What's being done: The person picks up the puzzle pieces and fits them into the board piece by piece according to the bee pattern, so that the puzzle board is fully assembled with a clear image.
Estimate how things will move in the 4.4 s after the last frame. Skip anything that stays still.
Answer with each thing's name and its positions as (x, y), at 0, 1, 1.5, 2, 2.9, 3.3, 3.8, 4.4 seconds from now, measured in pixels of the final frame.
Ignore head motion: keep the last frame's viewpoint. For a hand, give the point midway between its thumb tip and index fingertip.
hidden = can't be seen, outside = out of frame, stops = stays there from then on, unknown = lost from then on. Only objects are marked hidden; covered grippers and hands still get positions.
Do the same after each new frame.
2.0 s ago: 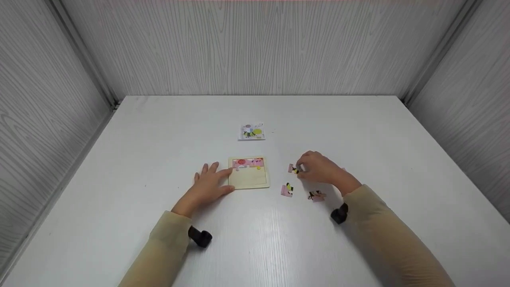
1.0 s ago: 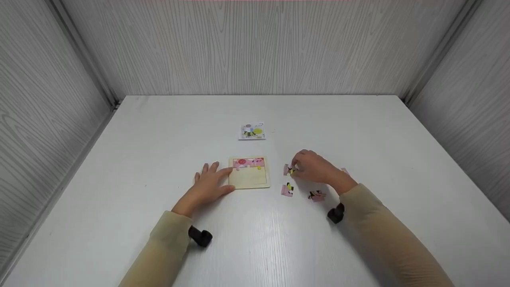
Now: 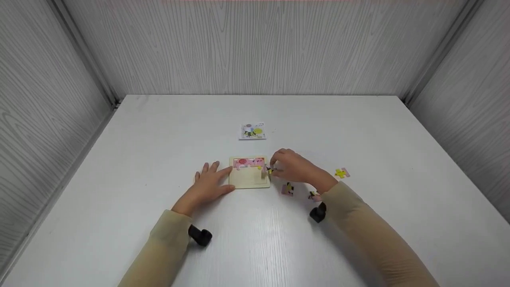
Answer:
pink puzzle piece with white wing and bee tail: (268, 171) (250, 172) (245, 172) (241, 172) stops
right hand: (268, 167) (250, 171) (245, 171) (241, 169) (238, 168) (235, 169) (234, 169) (241, 166)

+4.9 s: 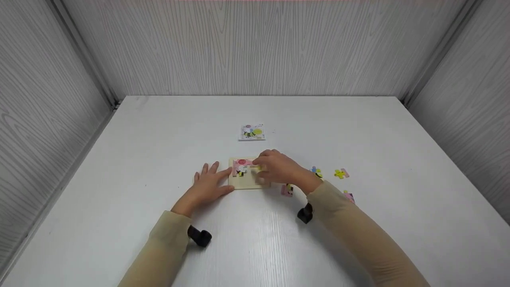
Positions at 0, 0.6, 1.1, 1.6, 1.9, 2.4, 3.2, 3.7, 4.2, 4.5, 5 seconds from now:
puzzle piece with blue wing and bee stripes: (317, 172) (317, 172) (317, 172) (317, 172) (317, 172) (317, 172) (317, 173) (316, 173) (307, 171) (300, 171) (289, 172)
right hand: (252, 168) (268, 168) (285, 167) (301, 168) (309, 169) (317, 170) (315, 171) (315, 171) (307, 169) (301, 169) (289, 170)

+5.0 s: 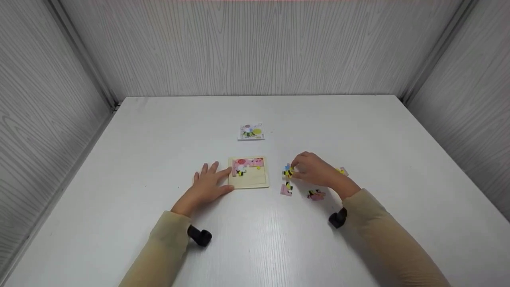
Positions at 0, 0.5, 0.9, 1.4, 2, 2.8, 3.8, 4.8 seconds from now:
puzzle piece with blue wing and bee stripes: (288, 171) (279, 172) (270, 172) (262, 172) (251, 171) stops
right hand: (289, 169) (279, 170) (270, 169) (262, 170) (252, 169) (249, 169) stops

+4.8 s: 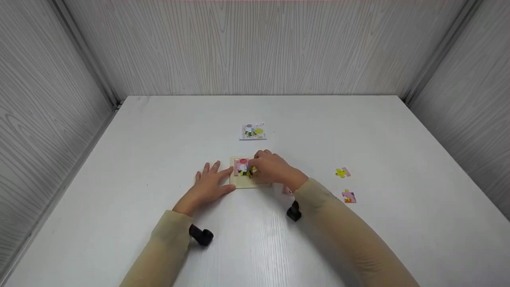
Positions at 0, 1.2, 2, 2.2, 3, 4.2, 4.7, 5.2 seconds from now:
right hand: (248, 170) (246, 169) (259, 164) (265, 163) (299, 159) (340, 166) (343, 169) (344, 171)

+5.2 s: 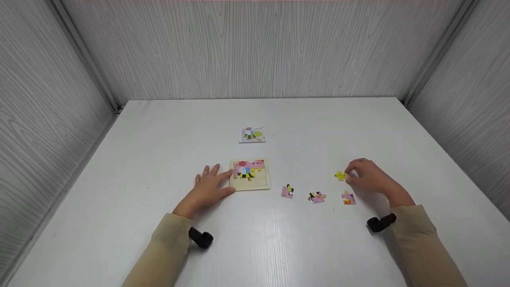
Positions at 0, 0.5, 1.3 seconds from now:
puzzle piece with yellow bee face: (342, 175) (341, 173) (322, 168)
right hand: (343, 173) (342, 171) (322, 165)

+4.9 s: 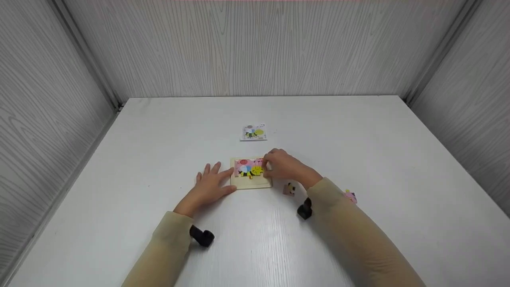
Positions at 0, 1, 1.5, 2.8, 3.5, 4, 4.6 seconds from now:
right hand: (261, 169) (257, 170) (255, 171) (273, 172) (288, 186) stops

